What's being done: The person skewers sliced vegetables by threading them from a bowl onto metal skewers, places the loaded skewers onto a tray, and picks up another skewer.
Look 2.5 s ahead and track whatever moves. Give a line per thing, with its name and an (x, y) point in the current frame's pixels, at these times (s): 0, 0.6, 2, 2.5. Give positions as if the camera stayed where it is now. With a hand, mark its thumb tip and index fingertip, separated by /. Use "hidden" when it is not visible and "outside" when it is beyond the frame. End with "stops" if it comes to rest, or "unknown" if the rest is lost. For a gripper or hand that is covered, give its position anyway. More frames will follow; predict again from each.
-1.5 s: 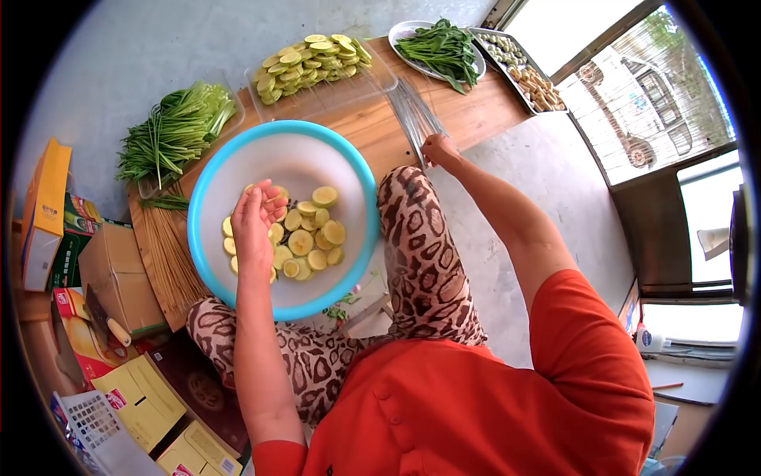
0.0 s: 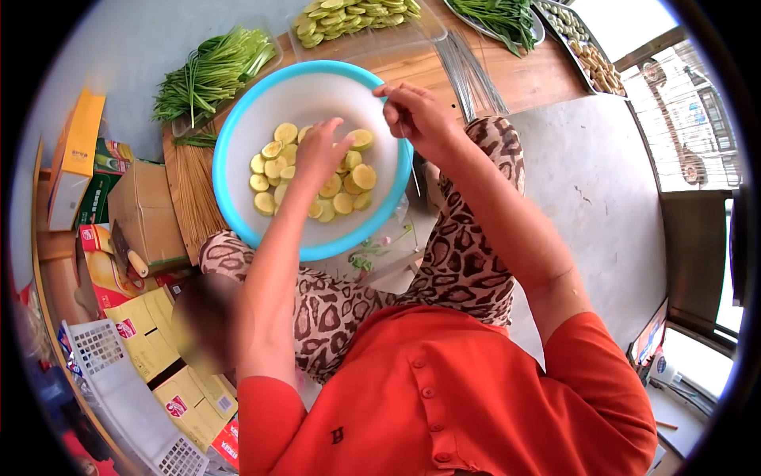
thin metal skewer: (405, 148) (380, 124) (305, 182) (305, 182)
round zucchini slice: hidden (305, 111) (252, 138) (252, 139)
left hand: (349, 136)/(337, 123) (295, 108)/(309, 105) (235, 140)/(257, 125) (237, 139)/(257, 124)
right hand: (389, 90)/(378, 94) (377, 119)/(362, 129) (328, 190)/(316, 198) (330, 191)/(317, 198)

